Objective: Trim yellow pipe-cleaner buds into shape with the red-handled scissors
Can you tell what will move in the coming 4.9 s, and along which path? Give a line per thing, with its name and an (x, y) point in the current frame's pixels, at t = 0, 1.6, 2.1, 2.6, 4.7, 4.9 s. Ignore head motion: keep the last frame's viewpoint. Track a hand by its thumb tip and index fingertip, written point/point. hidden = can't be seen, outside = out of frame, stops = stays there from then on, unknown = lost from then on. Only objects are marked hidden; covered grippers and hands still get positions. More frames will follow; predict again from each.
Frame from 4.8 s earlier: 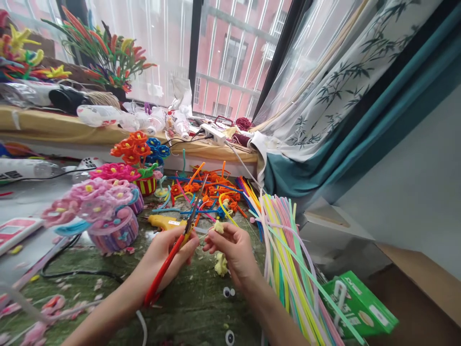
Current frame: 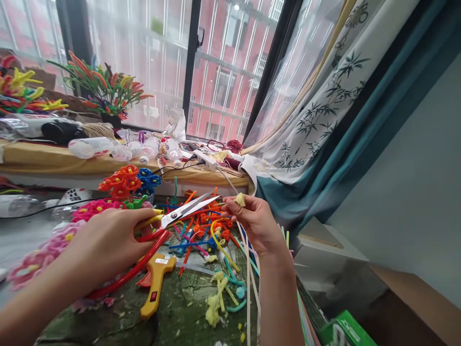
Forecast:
right hand: (223, 200)/(225, 203) (228, 202)/(235, 206) (227, 203)/(234, 207) (227, 204)/(233, 207) (230, 204)/(240, 213) (230, 204)/(240, 213)

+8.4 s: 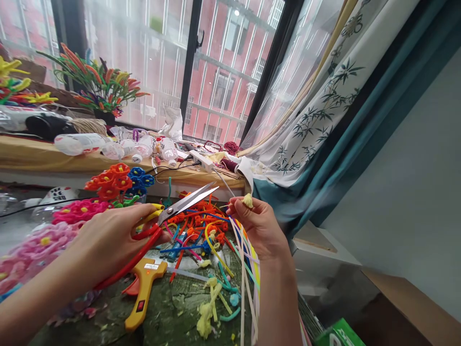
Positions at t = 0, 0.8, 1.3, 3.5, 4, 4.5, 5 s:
red-handled scissors: (157, 221) (171, 230) (169, 226) stops
yellow pipe-cleaner bud: (247, 201) (235, 206) (235, 206) (252, 201) stops
left hand: (164, 231)/(150, 230) (169, 237)/(159, 229) (170, 231)/(161, 222) (163, 236)/(155, 234) (161, 233)/(157, 231) unknown
right hand: (233, 200)/(233, 201) (216, 213)/(223, 211) (218, 207)/(220, 206) (236, 200)/(237, 204) stops

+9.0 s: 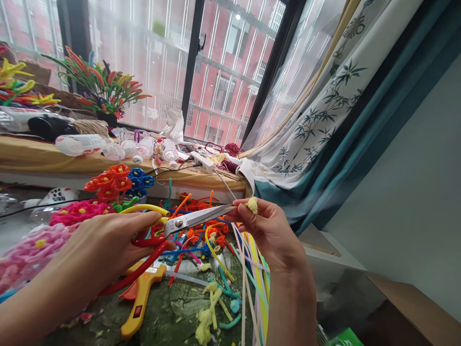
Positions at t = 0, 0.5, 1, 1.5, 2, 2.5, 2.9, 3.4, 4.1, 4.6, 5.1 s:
red-handled scissors: (165, 230) (165, 229) (165, 229) (166, 229) (165, 228) (165, 229) (161, 219) (153, 213) (143, 214) (155, 222) (165, 228)
yellow pipe-cleaner bud: (252, 205) (252, 205) (252, 206) (255, 207) (255, 204) (254, 204) (254, 202) (219, 208) (202, 206) (227, 200) (245, 192)
right hand: (234, 202)/(235, 204) (233, 204)/(235, 205) (234, 205)/(236, 206) (237, 205)/(237, 207) (239, 203)/(237, 204) (239, 202)/(238, 202) (237, 200)/(238, 200) (199, 210)/(200, 210) (196, 213)/(202, 197) (221, 202)/(225, 196) (241, 194)/(244, 186)

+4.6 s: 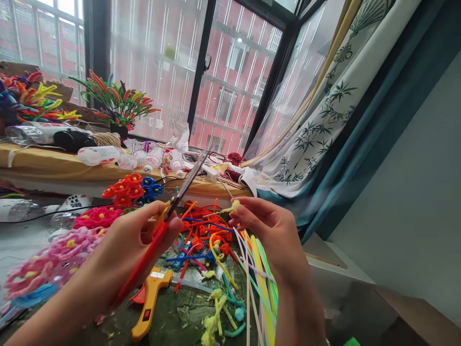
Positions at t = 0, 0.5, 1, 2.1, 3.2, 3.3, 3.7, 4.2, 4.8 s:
red-handled scissors: (171, 225) (178, 231) (179, 233) stops
yellow pipe-cleaner bud: (235, 206) (250, 199) (251, 198) (252, 196) (246, 197) (243, 196) (248, 196) stops
right hand: (230, 207)/(232, 202) (247, 200)/(249, 194) (250, 197)/(253, 191) (251, 195)/(253, 189) (244, 196)/(246, 190) (243, 196)/(245, 190) (247, 196)/(250, 188) (249, 196)/(251, 188) (251, 194)/(251, 188)

